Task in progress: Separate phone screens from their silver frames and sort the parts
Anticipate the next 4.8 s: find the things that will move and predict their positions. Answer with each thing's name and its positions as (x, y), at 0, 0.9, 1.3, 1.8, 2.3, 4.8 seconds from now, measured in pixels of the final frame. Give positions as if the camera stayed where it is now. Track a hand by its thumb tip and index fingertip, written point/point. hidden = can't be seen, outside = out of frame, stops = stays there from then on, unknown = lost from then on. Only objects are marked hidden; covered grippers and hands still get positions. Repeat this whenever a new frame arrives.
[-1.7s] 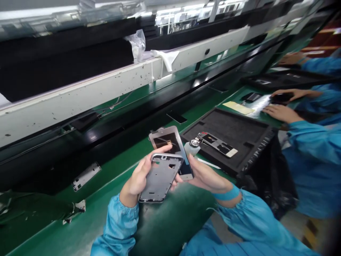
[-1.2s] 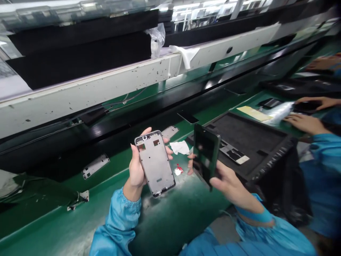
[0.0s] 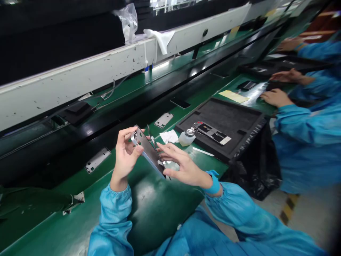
black phone screen: (157, 149) (153, 151) (155, 158) (173, 168) (146, 153) (169, 107)
left hand: (141, 145)/(137, 130) (147, 146)/(140, 131) (134, 134)/(154, 131) (160, 142)/(173, 142) (122, 131)/(135, 128) (174, 105)/(166, 102)
right hand: (164, 174)/(155, 143) (155, 174)/(148, 147) (170, 143)/(157, 129) (167, 141)/(159, 152) (162, 164)/(161, 176) (214, 143)/(208, 147)

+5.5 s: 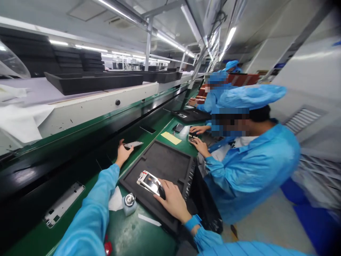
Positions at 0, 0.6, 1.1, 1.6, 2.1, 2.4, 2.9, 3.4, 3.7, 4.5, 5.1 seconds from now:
silver phone frame: (133, 144) (77, 208) outside (87, 254) (100, 238) (104, 237) (99, 219) (63, 241) outside outside outside
black phone screen: (153, 184) (160, 182) (76, 239) outside outside outside (38, 248) outside outside outside outside
left hand: (132, 143)/(127, 140) (32, 211)/(68, 198) outside/(86, 243) outside/(69, 236) outside outside outside/(61, 239) outside/(6, 231) outside/(13, 242) outside/(6, 254) unknown
right hand: (157, 193)/(156, 180) (159, 189)/(163, 177) outside/(100, 228) outside outside outside outside (101, 248)/(107, 251) (91, 239)/(97, 230) outside outside

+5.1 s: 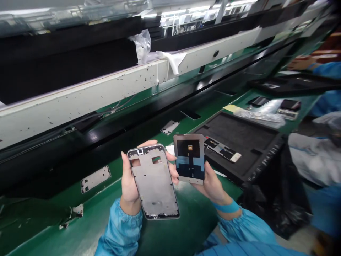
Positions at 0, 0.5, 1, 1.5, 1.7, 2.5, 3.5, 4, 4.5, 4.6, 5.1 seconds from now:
silver phone frame: (153, 182) (157, 185) (146, 162) (148, 164) (147, 164) (162, 162) (158, 161) hidden hidden hidden hidden
black phone screen: (190, 159) (204, 158) (215, 165) (186, 170) (186, 170) (169, 156) (165, 156) (176, 172) (178, 174) (161, 167) (159, 169)
left hand: (124, 149)/(155, 142) (123, 148)/(149, 136) (122, 148)/(134, 131) (122, 153)/(133, 134) (123, 154)/(131, 137) (148, 156)/(144, 139) (154, 148)/(147, 137) (154, 140)/(172, 144) (154, 143)/(167, 144) (133, 140)/(151, 138) (145, 142)/(145, 139)
right hand: (203, 159)/(174, 163) (209, 180)/(187, 159) (229, 205)/(206, 166) (197, 199)/(183, 164) (195, 199)/(183, 165) (176, 186)/(166, 152) (164, 181)/(158, 150) (182, 142)/(168, 159) (187, 156)/(171, 166) (178, 179)/(171, 191) (173, 197)/(179, 210)

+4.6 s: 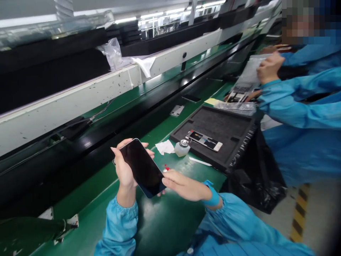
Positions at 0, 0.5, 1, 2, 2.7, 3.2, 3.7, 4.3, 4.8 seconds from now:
black phone screen: (143, 168) (139, 170) (141, 162) hidden hidden (173, 110) stops
silver phone frame: (177, 110) (177, 110) (177, 110) (177, 110) (189, 101) (177, 100) (171, 163) (165, 166) (161, 164)
black phone screen: (206, 141) (206, 141) (206, 141) (203, 140) (206, 143) (209, 137) (198, 138) (178, 140) (179, 144)
left hand: (114, 145)/(133, 141) (125, 146)/(127, 143) (108, 148)/(125, 141) unknown
right hand: (160, 176)/(158, 189) (158, 194)/(167, 205) (146, 193)/(152, 202) (209, 145)/(213, 139) (209, 147)/(216, 139) (216, 137)/(221, 143) unknown

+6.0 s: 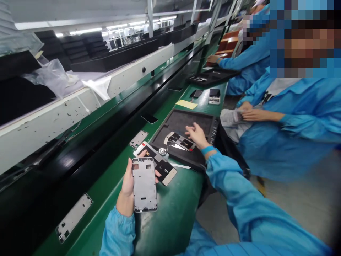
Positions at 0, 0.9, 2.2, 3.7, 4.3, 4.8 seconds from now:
silver phone frame: (144, 184) outside (83, 243) (92, 227) (110, 210) hidden
black phone screen: (157, 164) (200, 167) (161, 186) (138, 184) (134, 188) (127, 180)
left hand: (131, 156)/(147, 151) (110, 178)/(142, 167) (103, 191)/(114, 165) (115, 188)/(113, 172) (120, 184)/(116, 170) (107, 172)/(112, 150)
right hand: (168, 136)/(168, 130) (214, 183)/(178, 175) (169, 216)/(152, 184) (143, 215)/(133, 173) (137, 213)/(128, 175) (134, 193)/(128, 169)

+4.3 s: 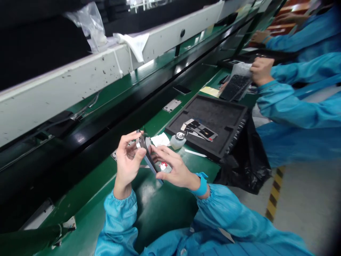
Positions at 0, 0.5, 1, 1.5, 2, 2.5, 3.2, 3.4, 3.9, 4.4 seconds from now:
black phone screen: (157, 158) (150, 151) (177, 178) (143, 155) (146, 152) (150, 124) (167, 105) (168, 105) (168, 104) (169, 102)
silver phone frame: (172, 105) (172, 105) (172, 105) (172, 105) (172, 105) (172, 105) (172, 105) (172, 105) (213, 65) (152, 112)
black phone screen: (202, 130) (202, 130) (202, 130) (202, 130) (202, 130) (202, 130) (201, 127) (201, 127) (203, 125) (212, 125)
left hand: (147, 150)/(142, 138) (134, 138)/(134, 122) unknown
right hand: (156, 180)/(148, 147) (153, 164)/(147, 143) (179, 142)/(172, 163) (163, 165)/(170, 183) (155, 170)/(159, 182) (183, 150)/(178, 152) (202, 137)/(205, 127) (201, 137)/(206, 128) (202, 134)/(211, 126) (209, 131)/(214, 128)

